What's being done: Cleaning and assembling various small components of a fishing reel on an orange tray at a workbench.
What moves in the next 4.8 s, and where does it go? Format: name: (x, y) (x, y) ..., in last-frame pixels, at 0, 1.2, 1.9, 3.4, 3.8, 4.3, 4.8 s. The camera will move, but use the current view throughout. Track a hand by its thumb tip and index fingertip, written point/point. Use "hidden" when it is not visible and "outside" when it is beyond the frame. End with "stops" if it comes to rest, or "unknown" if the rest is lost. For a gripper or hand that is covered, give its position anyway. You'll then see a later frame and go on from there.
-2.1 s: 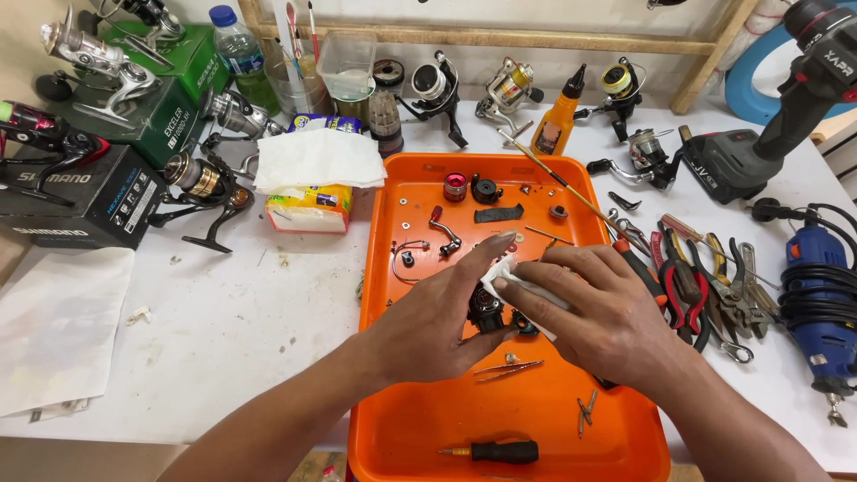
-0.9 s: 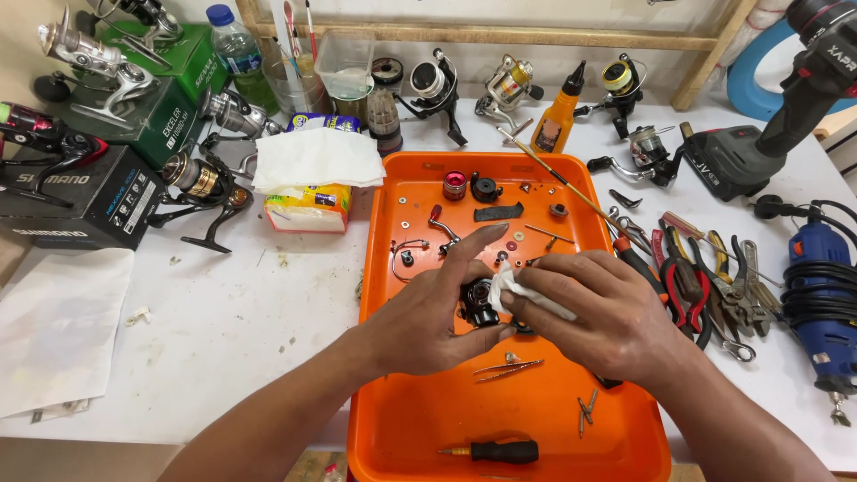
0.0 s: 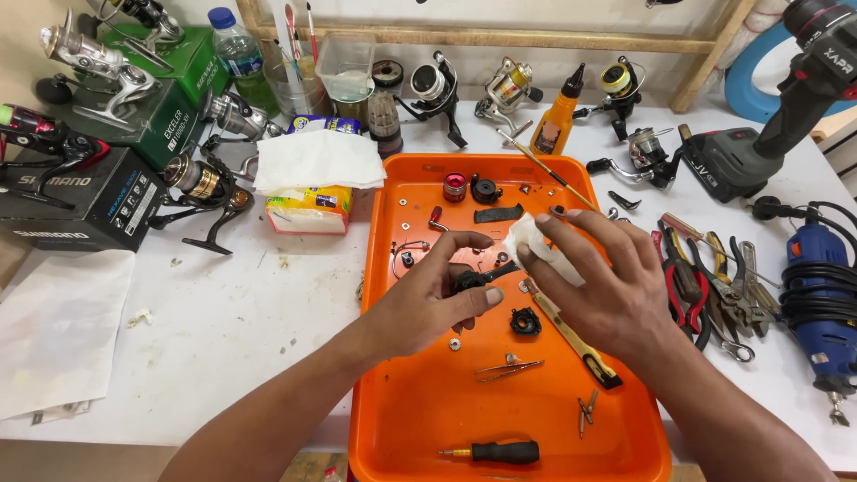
black fishing reel body: (471, 283) (475, 328) (510, 261) (506, 284) (502, 277) (513, 296) (505, 274)
white tissue: (533, 246) (572, 338) (556, 313) (551, 316) (544, 302) (561, 307) (552, 293)
left hand: (495, 293)/(495, 254) (484, 369)/(521, 275) (514, 312)/(519, 244) (503, 306)/(501, 306) (508, 309)/(505, 313) (514, 326)/(525, 326) (504, 304)/(509, 325)
right hand: (523, 254)/(524, 250) (563, 398)/(529, 343) (513, 304)/(523, 298) (538, 301)/(541, 279) (540, 306)/(528, 280) (542, 303)/(530, 299) (536, 282)/(529, 268)

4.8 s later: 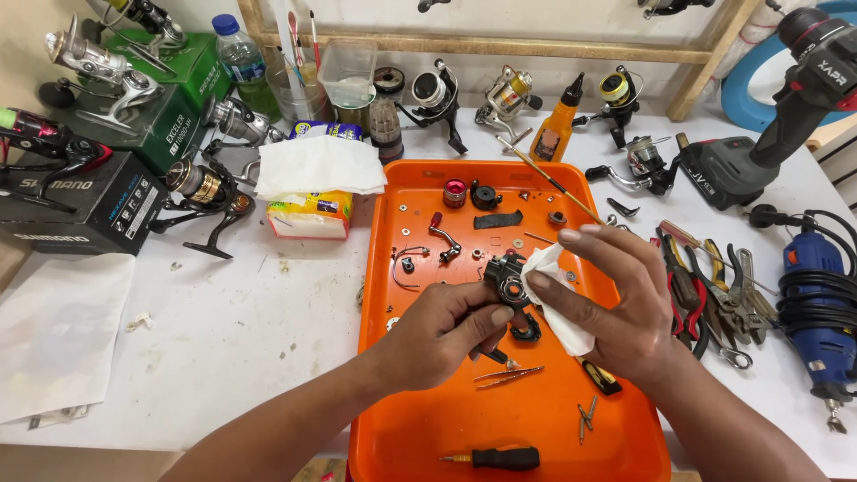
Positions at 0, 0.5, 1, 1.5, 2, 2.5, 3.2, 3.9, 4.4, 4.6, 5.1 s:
black fishing reel body: (508, 281) (505, 262) (503, 270) (519, 278) (519, 296) (520, 318) (523, 315) (510, 306) (504, 289) (513, 293) (515, 296)
white tissue: (554, 300) (533, 308) (572, 287) (524, 315) (565, 290) (599, 245) (568, 280) (612, 291) (561, 317) (563, 319) (562, 311)
left hand: (506, 311)/(511, 332) (500, 311)/(516, 319) (491, 292)/(502, 320) (497, 300)/(495, 341) (496, 311)/(488, 344) (505, 338)/(509, 352) (505, 331)/(484, 341) (501, 322)/(497, 304) (503, 305)/(486, 309) (508, 315)/(480, 317) (503, 322)/(487, 325)
right hand: (538, 289)/(531, 276) (514, 309)/(511, 295) (588, 271)/(580, 267) (504, 319)/(509, 307) (596, 304)/(545, 272) (638, 250)/(609, 252) (599, 287)/(584, 264) (645, 284)/(622, 275) (546, 322)/(566, 306) (535, 325)/(561, 297) (530, 311)/(537, 282)

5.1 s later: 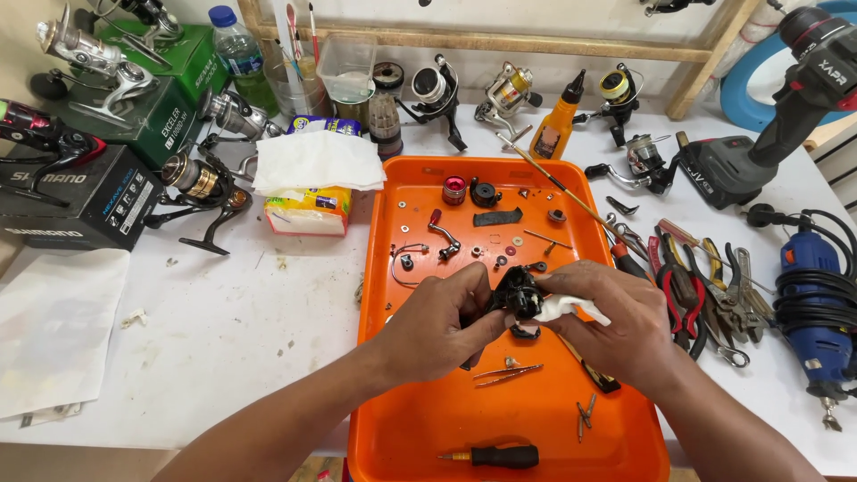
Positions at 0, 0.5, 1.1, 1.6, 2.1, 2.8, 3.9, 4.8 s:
black fishing reel body: (518, 293) (525, 270) (532, 270) (530, 253) (545, 267) (544, 262) (540, 269) (501, 250)
white tissue: (565, 308) (577, 277) (567, 265) (531, 282) (537, 290) (529, 297) (519, 292) (537, 296)
left hand: (506, 319)/(489, 322) (521, 322)/(501, 299) (519, 318)/(514, 301) (513, 306)/(490, 289) (528, 335)/(491, 289) (527, 329)/(494, 329) (529, 326)/(511, 299) (515, 313)/(519, 273)
right hand: (532, 308)/(541, 279) (541, 292)/(547, 260) (537, 278)/(539, 263) (522, 296)/(518, 288) (515, 298)/(519, 291) (528, 301)/(524, 298) (527, 298)/(518, 288) (527, 291)/(519, 279)

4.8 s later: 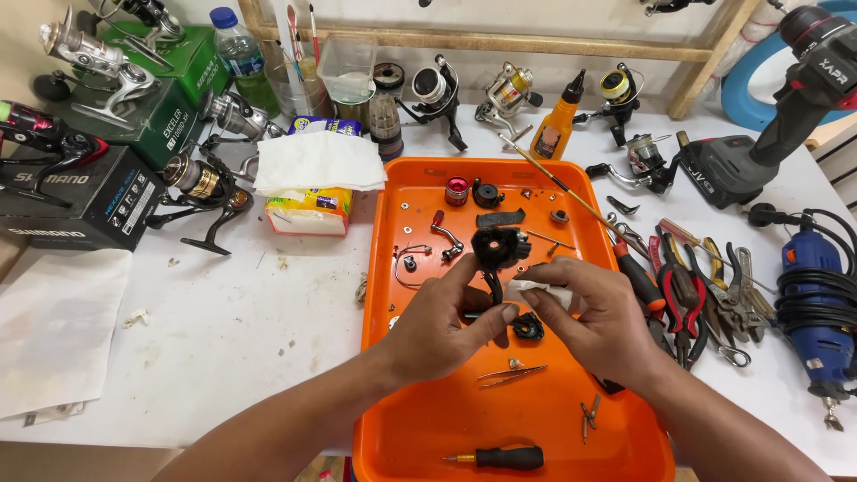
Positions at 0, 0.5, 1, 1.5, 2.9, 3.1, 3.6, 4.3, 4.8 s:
black fishing reel body: (499, 249) (493, 245) (488, 251) (500, 260) (498, 258) (503, 248) (503, 265) stops
white tissue: (536, 295) (531, 305) (535, 287) (533, 309) (544, 291) (562, 289) (558, 303) stops
left hand: (514, 312)/(518, 272) (508, 298)/(503, 280) (501, 293)/(498, 288) (509, 309)/(508, 302) (507, 294)/(507, 294) (502, 294)/(519, 278) (508, 305)/(523, 299) (511, 309)/(523, 311) (510, 310)/(517, 314)
right hand: (526, 290)/(518, 278) (511, 308)/(511, 293) (533, 279)/(529, 266) (522, 302)/(516, 290) (520, 299)/(518, 288) (532, 288)/(532, 277) (523, 299)/(523, 293) stops

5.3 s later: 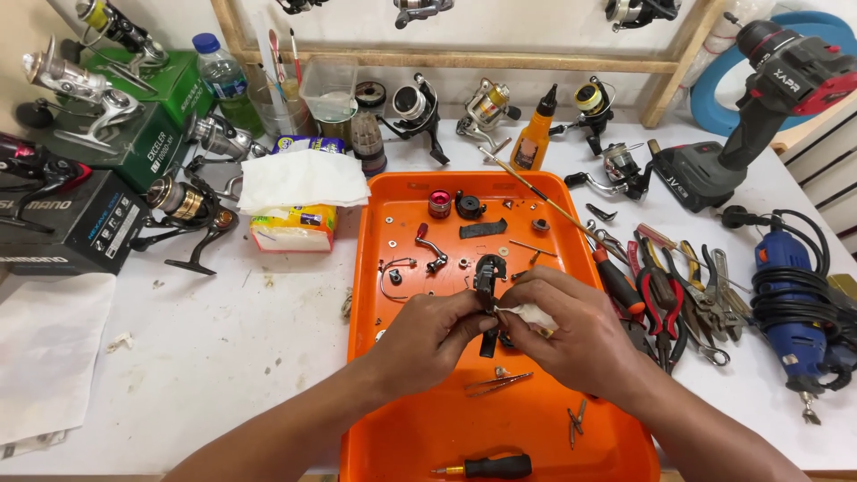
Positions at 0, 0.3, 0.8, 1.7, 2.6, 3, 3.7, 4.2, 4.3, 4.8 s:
white tissue: (532, 317) (533, 314) (531, 317) (535, 320) (561, 321) (544, 322) (534, 327) (534, 327) (534, 328) (543, 319)
left hand: (486, 317)/(497, 322) (488, 317)/(495, 322) (484, 318)/(494, 323) (489, 322)/(498, 328) (484, 312)/(506, 311) (489, 322)/(504, 315) (491, 324)/(494, 328) (490, 324)/(496, 324) (489, 323)/(496, 325) (480, 309)/(499, 298)
right hand: (502, 307)/(503, 303) (504, 308)/(504, 302) (500, 309)/(502, 304) (505, 315)/(508, 310) (527, 311)/(536, 305) (508, 315)/(515, 308) (503, 316)/(506, 307) (505, 316)/(505, 308) (505, 317)/(507, 309) (514, 309)/(516, 304)

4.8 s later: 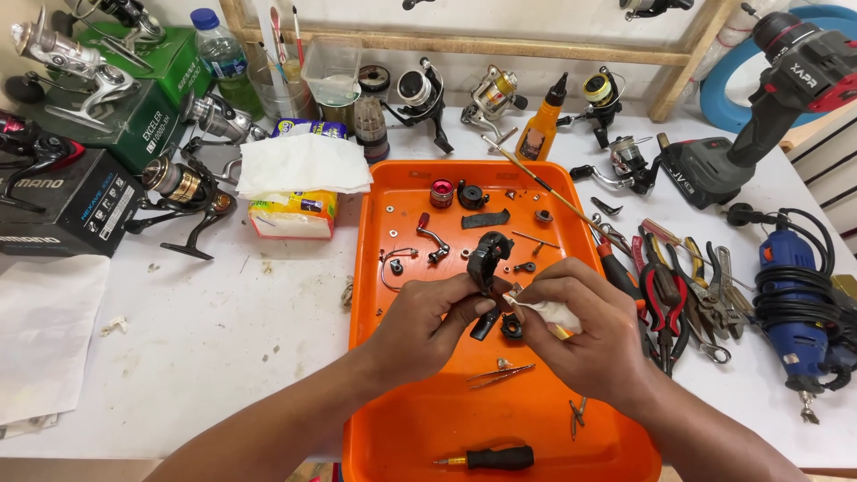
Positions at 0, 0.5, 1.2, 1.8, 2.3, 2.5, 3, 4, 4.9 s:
black fishing reel body: (487, 260) (500, 271) (505, 253) (493, 264) (503, 275) (513, 290) (508, 287) (496, 259) (507, 279)
left hand: (485, 301)/(505, 291) (496, 313)/(498, 317) (491, 294)/(499, 274) (501, 317)/(488, 302) (497, 313)/(497, 297) (497, 314)/(500, 298) (498, 319)/(494, 313) (490, 303)/(493, 296) (501, 315)/(507, 306)

